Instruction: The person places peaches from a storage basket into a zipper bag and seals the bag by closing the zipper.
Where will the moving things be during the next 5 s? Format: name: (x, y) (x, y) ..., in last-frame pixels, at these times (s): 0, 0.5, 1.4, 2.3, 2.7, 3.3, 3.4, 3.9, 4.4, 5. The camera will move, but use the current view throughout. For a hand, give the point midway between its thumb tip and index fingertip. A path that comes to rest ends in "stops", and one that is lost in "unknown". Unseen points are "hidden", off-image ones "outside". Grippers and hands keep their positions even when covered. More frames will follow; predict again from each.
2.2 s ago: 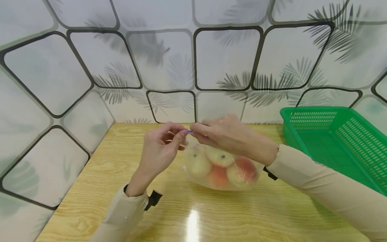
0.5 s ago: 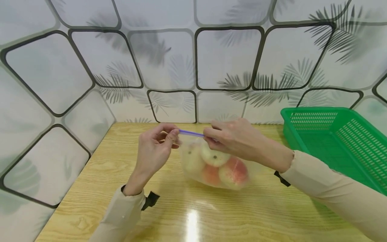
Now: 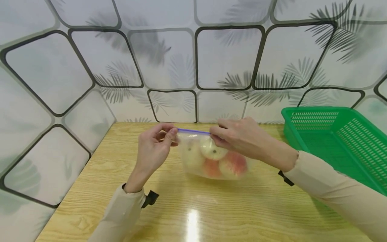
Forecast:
clear zipper bag of peaches: (214, 155) (214, 150) (212, 145) (210, 151) (213, 156) stops
left hand: (178, 130) (179, 130) (189, 136) (187, 148) (187, 155) (185, 157) (185, 157) (183, 156) stops
right hand: (216, 136) (218, 136) (217, 138) (218, 147) (224, 153) (229, 154) (229, 154) (233, 152) (235, 152) (237, 154)

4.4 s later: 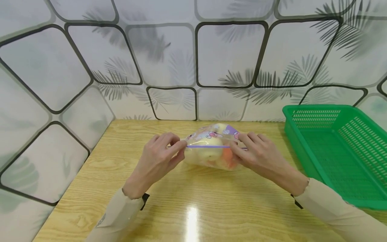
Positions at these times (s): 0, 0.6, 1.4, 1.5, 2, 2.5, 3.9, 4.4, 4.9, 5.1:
right hand: (234, 145) (236, 148) (239, 149) (239, 149) (241, 149) (243, 149) (251, 151) stops

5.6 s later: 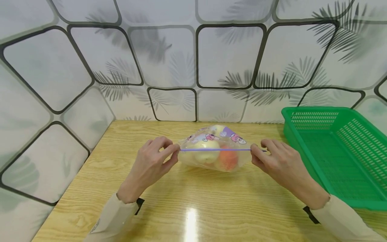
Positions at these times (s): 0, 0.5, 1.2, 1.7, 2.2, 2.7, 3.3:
left hand: (177, 151) (178, 151) (177, 155) (185, 165) (185, 176) (215, 151) (218, 152)
right hand: (255, 152) (257, 151) (256, 161) (247, 161) (246, 172) (238, 150) (237, 154)

